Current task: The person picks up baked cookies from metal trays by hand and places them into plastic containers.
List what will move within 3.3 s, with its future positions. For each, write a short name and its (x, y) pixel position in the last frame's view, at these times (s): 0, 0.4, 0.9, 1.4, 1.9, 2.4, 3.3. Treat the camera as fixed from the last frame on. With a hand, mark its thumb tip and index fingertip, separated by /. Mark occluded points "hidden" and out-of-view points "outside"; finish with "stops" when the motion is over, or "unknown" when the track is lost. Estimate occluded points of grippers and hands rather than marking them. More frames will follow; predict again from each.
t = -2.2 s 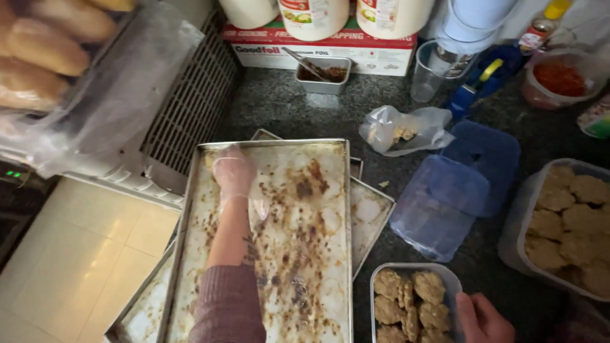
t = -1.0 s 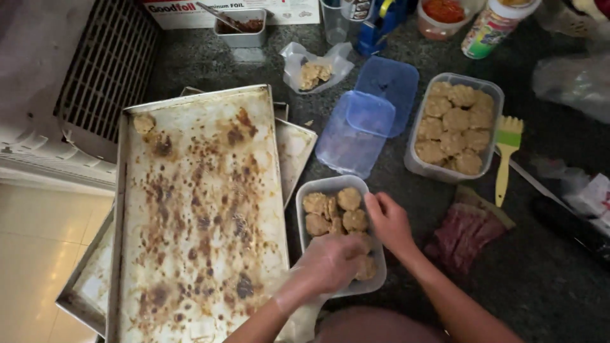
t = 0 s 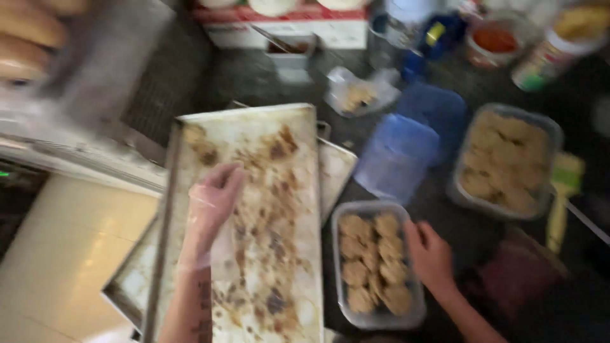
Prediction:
round oat cookie: (193, 134) (193, 134) (208, 137) (230, 140) (266, 146) (370, 278) (375, 315)
left hand: (241, 174)/(241, 169) (196, 142)/(195, 148) (197, 128)/(194, 127) (201, 125)/(190, 125) (250, 159)/(270, 139) (358, 280)/(369, 290) (361, 275)/(373, 268)

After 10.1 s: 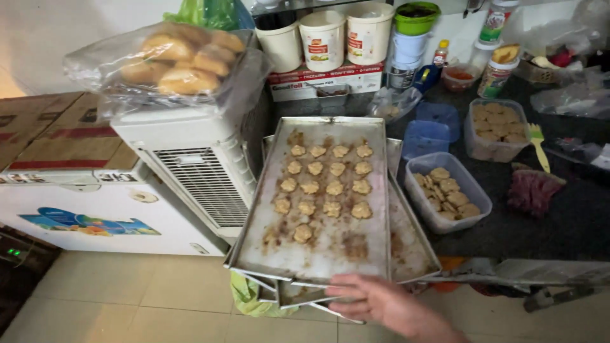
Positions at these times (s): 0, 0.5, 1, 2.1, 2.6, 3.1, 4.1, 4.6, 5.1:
round oat cookie: (361, 211) (361, 211) (351, 205) (351, 236) (446, 182) hidden hidden hidden hidden
round oat cookie: (302, 232) (302, 232) (302, 232) (302, 232) (302, 232) (302, 232) (286, 233) (304, 222) (429, 184)
right hand: (360, 276)/(334, 281) (473, 164)/(469, 163) (442, 166)/(440, 172) (443, 177)/(433, 177) (443, 172)/(434, 179) (446, 164)/(437, 171) (437, 158)/(432, 170) stops

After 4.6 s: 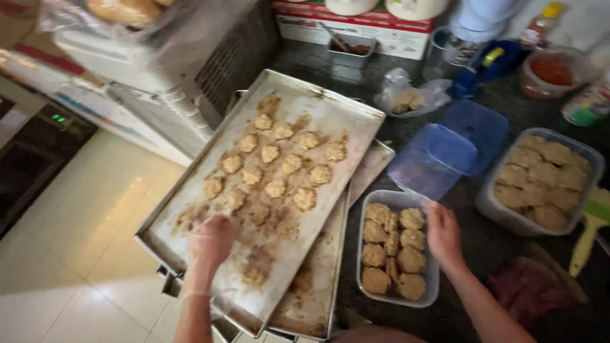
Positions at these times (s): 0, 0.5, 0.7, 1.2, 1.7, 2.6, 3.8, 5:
round oat cookie: (229, 225) (380, 248) hidden hidden hidden hidden hidden hidden
round oat cookie: (259, 213) (259, 213) (259, 213) (259, 213) (259, 213) (333, 214) hidden hidden
round oat cookie: (234, 198) (234, 198) (234, 198) (234, 198) (234, 198) (234, 198) (238, 200) (378, 222)
left hand: (233, 228)/(230, 222) (381, 260)/(389, 250) (378, 263)/(380, 260) (372, 249)/(372, 255) (263, 220)/(257, 204) (347, 221)/(341, 205) (242, 200)/(235, 195) (382, 227)/(383, 205)

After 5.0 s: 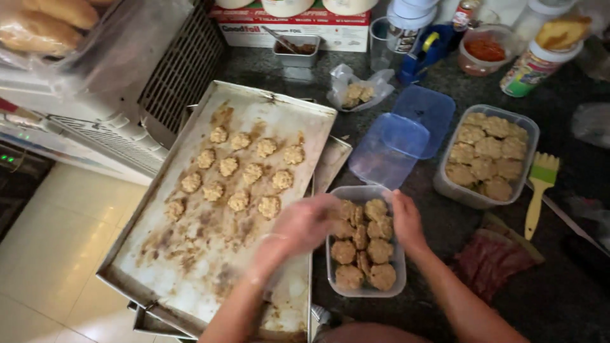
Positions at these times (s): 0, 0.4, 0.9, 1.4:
left hand: (339, 224)/(339, 202) (347, 235)/(343, 228) (293, 209)/(295, 199) (174, 215)/(168, 208)

